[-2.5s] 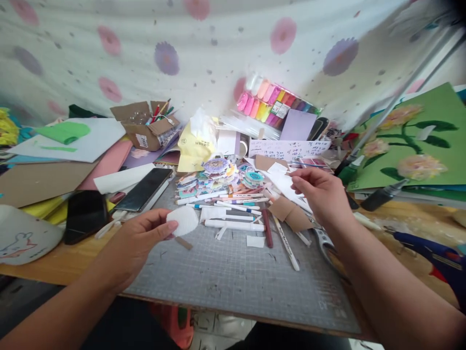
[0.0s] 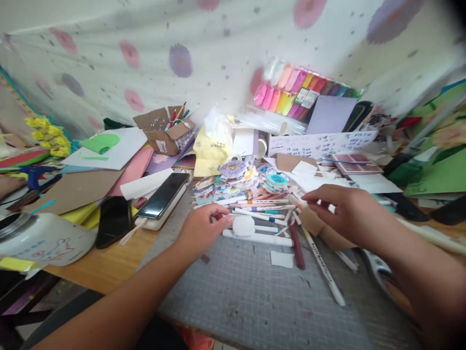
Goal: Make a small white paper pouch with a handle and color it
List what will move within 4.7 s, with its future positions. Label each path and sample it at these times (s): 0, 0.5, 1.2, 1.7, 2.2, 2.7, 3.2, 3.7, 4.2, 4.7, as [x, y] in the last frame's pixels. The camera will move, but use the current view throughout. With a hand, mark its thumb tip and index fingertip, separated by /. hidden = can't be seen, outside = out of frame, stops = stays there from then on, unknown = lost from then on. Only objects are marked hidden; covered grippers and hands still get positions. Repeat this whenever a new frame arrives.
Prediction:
white textured paper sheet: [315, 184] [315, 184] [306, 171] [365, 148] [278, 293] [222, 257] [238, 252] [234, 259] [230, 262] [232, 277]
right hand: [313, 204]/[303, 203] [364, 167]/[360, 149] [308, 183]/[308, 177] [374, 140]/[385, 145] [277, 245]/[279, 236] [257, 224]/[263, 223] [251, 244]/[267, 242] [250, 232]/[270, 241] [247, 231]/[259, 244] [250, 213]/[263, 226]

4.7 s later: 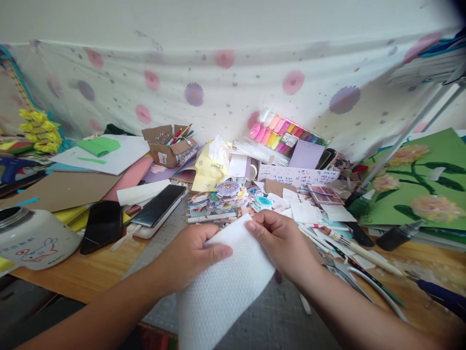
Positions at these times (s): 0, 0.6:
white textured paper sheet: [224, 279] [211, 267]
left hand: [233, 246]/[219, 257] [198, 251]/[181, 254]
right hand: [245, 224]/[253, 237] [245, 235]/[239, 238]

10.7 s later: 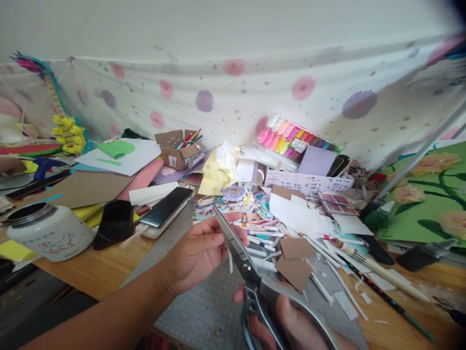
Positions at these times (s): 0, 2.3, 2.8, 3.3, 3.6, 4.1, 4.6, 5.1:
large silver scissors: [249, 272] hidden hidden [262, 256] [271, 249] [280, 246] [297, 226] [292, 230]
narrow white paper strip: [230, 257] [192, 256] [196, 250] [203, 257] [233, 291] [243, 287] [221, 260] [234, 256]
left hand: [227, 235]/[237, 216] [208, 243]/[199, 249] [204, 244]/[195, 248] [211, 249]/[203, 255] [240, 286]/[234, 290] [246, 285]/[239, 286] [228, 257]/[223, 260] [230, 255]/[229, 258]

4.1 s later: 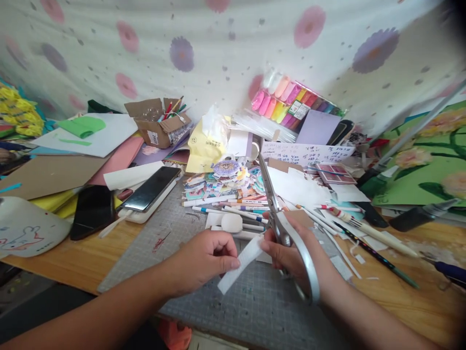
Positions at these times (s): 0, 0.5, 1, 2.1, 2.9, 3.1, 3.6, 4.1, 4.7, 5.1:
large silver scissors: [280, 224] [297, 198] [292, 203] stops
narrow white paper strip: [240, 265] [213, 241] [228, 236] [245, 245] [246, 237] [248, 237] [246, 239] [248, 236] [250, 233] [251, 232]
left hand: [242, 263]/[235, 265] [221, 237]/[216, 241] [223, 236]/[222, 238] [231, 251]/[221, 262] [224, 248]/[215, 257] [228, 245]/[223, 254] [228, 244]/[217, 259] [223, 245]/[209, 261] [227, 239]/[220, 253] [225, 239]/[215, 256]
right hand: [258, 243]/[263, 219] [299, 206]/[300, 194] [303, 206]/[305, 197] [264, 233]/[270, 243] [271, 223]/[276, 235] [272, 221]/[276, 234] [267, 226]/[273, 239] [274, 224]/[285, 237] [274, 219]/[281, 233] [279, 216]/[284, 233]

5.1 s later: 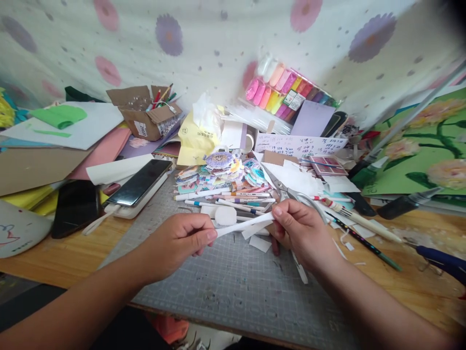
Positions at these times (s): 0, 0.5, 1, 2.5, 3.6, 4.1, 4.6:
small rounded white paper pouch: [226, 215] [226, 215] [226, 215] [244, 252] [215, 253] [210, 239] [205, 226]
narrow white paper strip: [244, 225] [246, 224] [242, 262] [243, 229] [241, 235] [239, 229] [237, 224]
left hand: [217, 232]/[207, 249] [215, 231]/[205, 249] [235, 269]/[221, 285] [233, 250]/[242, 249] [213, 255]/[212, 249] unknown
right hand: [273, 207]/[278, 224] [276, 207]/[280, 222] [249, 265]/[234, 245] [256, 228]/[261, 238] [269, 225]/[275, 233] outside unknown

